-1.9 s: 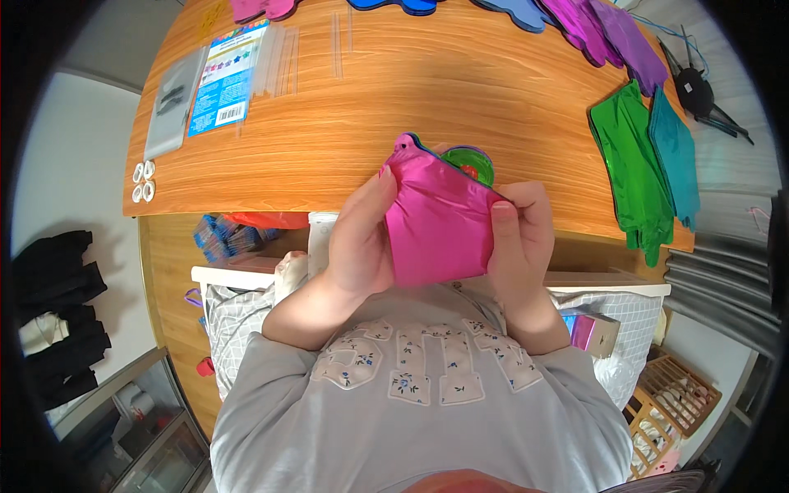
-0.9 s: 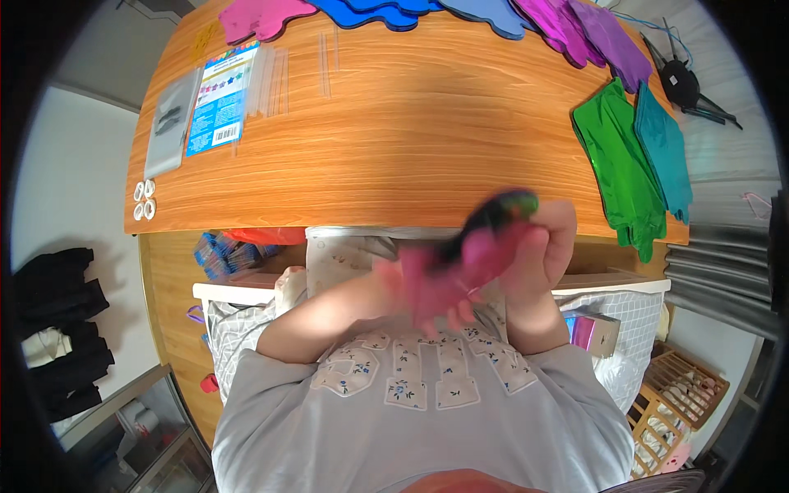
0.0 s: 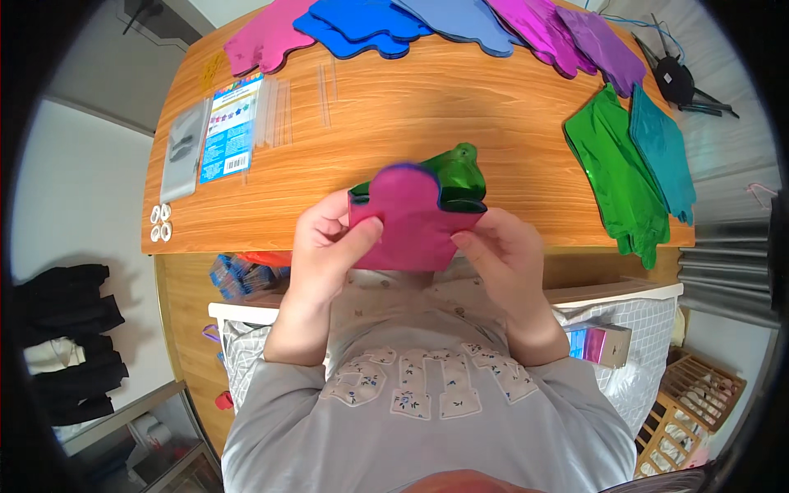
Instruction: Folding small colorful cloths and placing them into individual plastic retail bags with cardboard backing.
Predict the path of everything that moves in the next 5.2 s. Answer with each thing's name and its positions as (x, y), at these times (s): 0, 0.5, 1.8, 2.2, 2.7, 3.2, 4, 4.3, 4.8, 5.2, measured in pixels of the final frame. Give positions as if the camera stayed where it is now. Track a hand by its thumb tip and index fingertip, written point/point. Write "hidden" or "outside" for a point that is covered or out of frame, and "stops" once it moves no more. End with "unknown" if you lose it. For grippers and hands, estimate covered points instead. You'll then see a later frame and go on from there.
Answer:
folded magenta foil balloon bundle: (413, 219) (427, 215) (415, 261) (413, 257) (407, 256) (415, 239) (420, 243) (416, 259) (407, 256) (406, 247)
left hand: (370, 222)/(381, 190) (376, 216)/(389, 192) (364, 231)/(367, 213) (363, 226)/(367, 212) (354, 228)/(358, 207) (367, 219)/(373, 195) (364, 225)/(375, 204) (361, 223)/(369, 209) (357, 218)/(365, 201) (354, 217)/(361, 202)
right hand: (457, 238)/(450, 215) (481, 214)/(478, 179) (470, 228)/(458, 215) (470, 237)/(462, 234) (461, 235)/(446, 201) (470, 219)/(452, 184) (472, 216)/(455, 192) (477, 219)/(457, 204) (466, 223)/(457, 215) (454, 228)/(441, 199)

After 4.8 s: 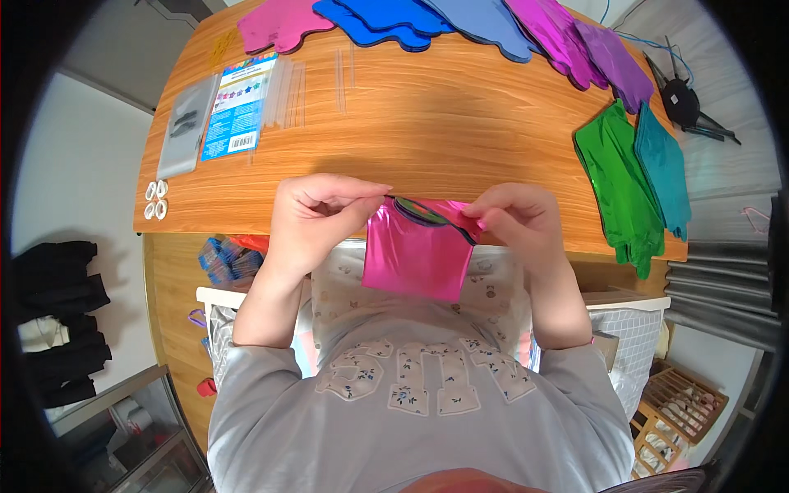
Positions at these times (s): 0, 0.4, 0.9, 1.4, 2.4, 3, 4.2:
folded magenta foil balloon bundle: (419, 248) (418, 239) (426, 220) (453, 183) (460, 208) (458, 210) (461, 197)
left hand: (370, 206)/(379, 190) (366, 205)/(376, 190) (374, 198)/(387, 176) (394, 213)/(416, 189) (456, 248)/(494, 175) (456, 247)/(494, 177) (453, 244)/(491, 162)
right hand: (480, 220)/(473, 211) (467, 224)/(456, 194) (479, 217)/(476, 194) (501, 233)/(494, 213) (485, 254)/(476, 236) (484, 262)/(480, 236) (478, 262)/(469, 239)

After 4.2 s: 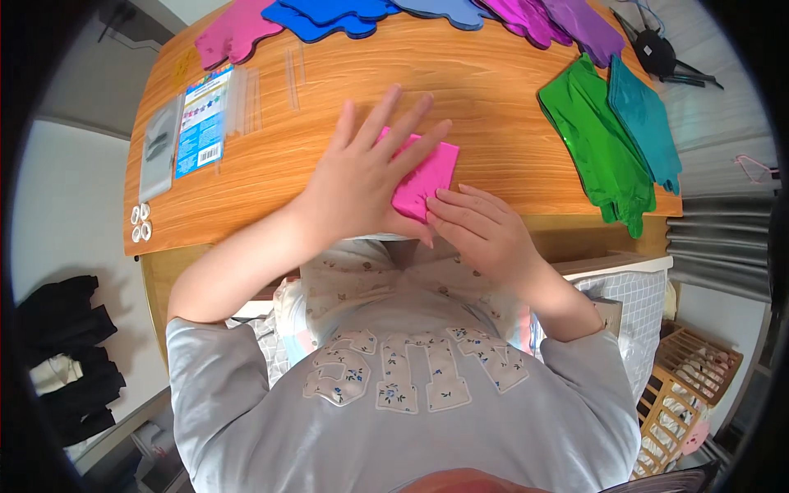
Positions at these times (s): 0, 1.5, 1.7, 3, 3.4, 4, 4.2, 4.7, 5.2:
folded magenta foil balloon bundle: (422, 173) (330, 177) (338, 147) (336, 102) (337, 94) (350, 73) (351, 67) (351, 91) (371, 103)
cardboard backing card with blue print: (203, 122) (203, 122) (203, 122) (204, 109) (198, 99) (178, 78) (250, 46) (325, 62) (365, 76)
left hand: (423, 222)/(446, 132) (326, 224)/(307, 152) (241, 173)/(232, 136) (191, 159)/(199, 147) (198, 160)/(198, 156) (168, 102)/(179, 69) (195, 79)/(188, 65) (267, 99)/(300, 69) (322, 115)/(330, 86)
right hand: (450, 237)/(436, 214) (339, 194)/(323, 160) (338, 157)/(332, 121) (337, 109)/(324, 83) (335, 103)/(325, 76) (347, 80)/(346, 55) (346, 76)/(350, 49) (348, 102)/(351, 72) (355, 117)/(363, 81)

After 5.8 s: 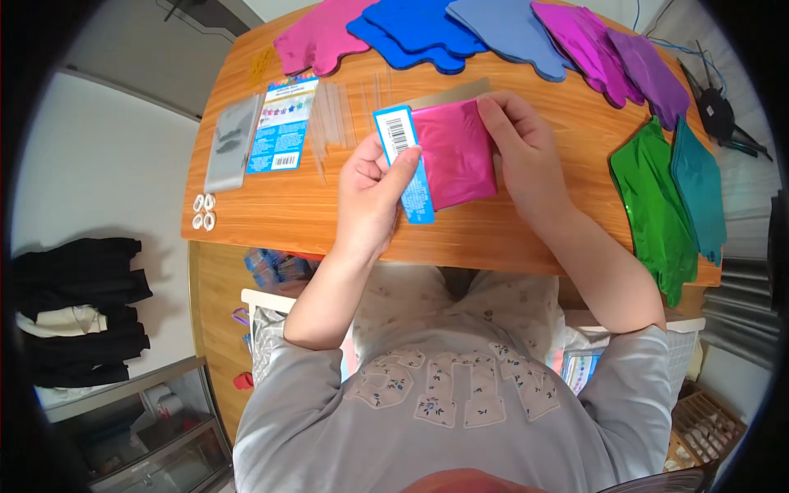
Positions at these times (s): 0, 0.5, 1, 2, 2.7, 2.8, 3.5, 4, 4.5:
folded magenta foil balloon bundle: (452, 154) (404, 110) (393, 113) (404, 121) (396, 148) (397, 141) (419, 138) (414, 143) (378, 194)
cardboard backing card with blue print: (444, 136) (407, 91) (393, 91) (402, 93) (386, 111) (387, 106) (405, 105) (399, 111) (363, 153)
small white ribbon coil: (208, 221) (208, 221) (208, 221) (208, 221) (208, 221) (208, 221) (208, 221) (215, 218) (331, 169)
clear plastic straw: hidden hidden hidden hidden (295, 127) (318, 143) hidden hidden hidden
left hand: (411, 148)/(416, 129) (373, 138)/(362, 127) (354, 149)/(352, 140) (359, 138)/(313, 115) (306, 123)/(327, 105) (299, 141)/(314, 128) (259, 150)/(251, 131) (218, 222)/(211, 224) (319, 176)/(315, 166)
right hand: (482, 101)/(466, 106) (451, 136)/(455, 118) (436, 162)/(427, 147) (438, 160)/(428, 159) (430, 178)/(421, 176) (433, 173)/(421, 171) (444, 167)/(434, 164) (441, 170)/(430, 166) (418, 211)/(410, 198)

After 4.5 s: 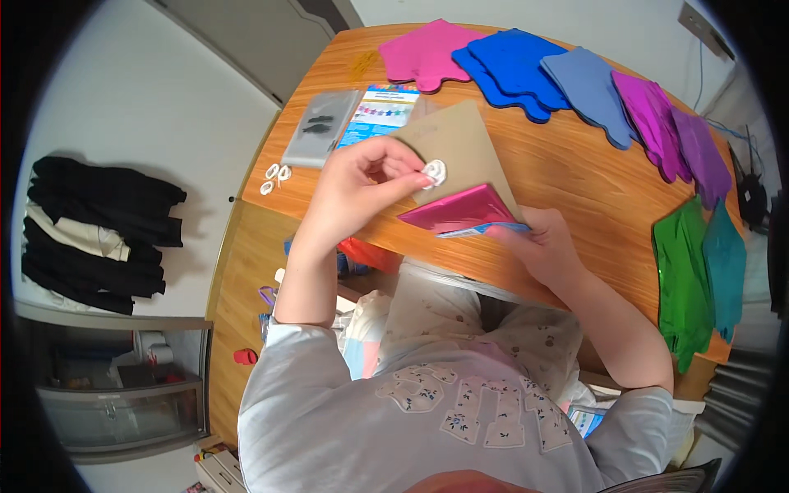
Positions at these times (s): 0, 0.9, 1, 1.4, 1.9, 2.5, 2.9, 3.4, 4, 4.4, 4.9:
folded magenta foil balloon bundle: (460, 210) (490, 169) (486, 169) (497, 161) (530, 153) (482, 159) (429, 230) (443, 235) (471, 214) (490, 216) (487, 218)
cardboard backing card with blue print: (456, 170) (486, 143) (482, 145) (493, 140) (529, 129) (489, 147) (445, 226) (455, 236) (484, 210) (499, 215) (502, 215)
clear plastic retail bag: (320, 128) (320, 128) (324, 125) (309, 109) (556, 222) (567, 193) (541, 196) (543, 192) (558, 184) (566, 197) (566, 200)
left hand: (421, 176)/(419, 167) (316, 126)/(310, 117) (316, 138)/(307, 130) (301, 118)/(297, 119) (522, 223)/(529, 203) (453, 171)/(439, 150) (404, 233)/(400, 217) (419, 228)/(425, 209) (451, 211)/(452, 191) (468, 216)/(468, 195) (477, 227)/(482, 185)
right hand: (491, 233)/(486, 221) (515, 196)/(506, 198) (512, 198)/(504, 200) (520, 191)/(514, 187) (531, 190)/(532, 162) (522, 189)/(512, 177) (517, 208)/(511, 188) (517, 200)/(512, 184) (509, 220)/(514, 182) (514, 218)/(511, 178) (504, 222)/(494, 185)

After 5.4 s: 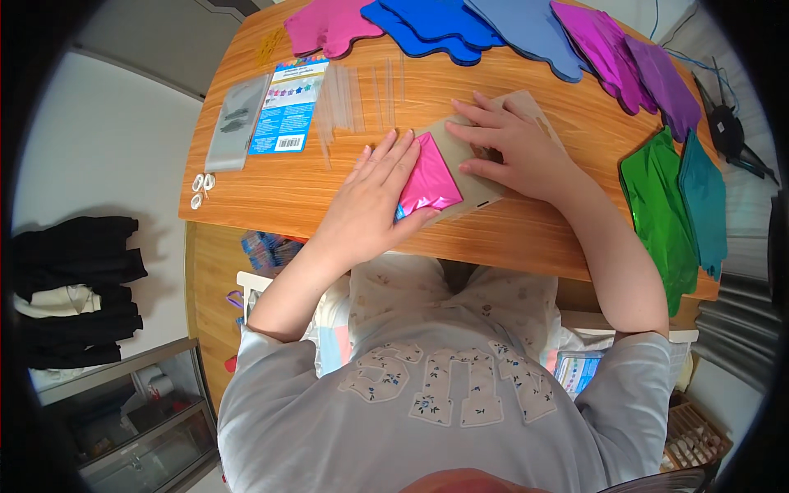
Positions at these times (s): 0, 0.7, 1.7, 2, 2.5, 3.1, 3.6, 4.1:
folded magenta foil balloon bundle: (427, 177) (446, 174) (446, 167) (464, 166) (466, 164) (472, 162) (471, 161) (463, 181)
cardboard backing card with blue print: (454, 168) (466, 164) (461, 163) (475, 160) (479, 159) (482, 157) (483, 156) (473, 174)
clear plastic retail bag: (512, 145) (505, 147) (491, 154) (491, 155) (493, 155) (493, 153) (492, 152) (481, 168)
left hand: (433, 212)/(415, 143) (452, 205)/(434, 133) (428, 218)/(399, 148) (448, 214)/(422, 141) (447, 210)/(428, 137) (450, 203)/(431, 131) (453, 202)/(432, 128) (458, 260)/(446, 199)
right hand: (471, 162)/(453, 128) (463, 168)/(446, 139) (467, 198)/(454, 121) stops

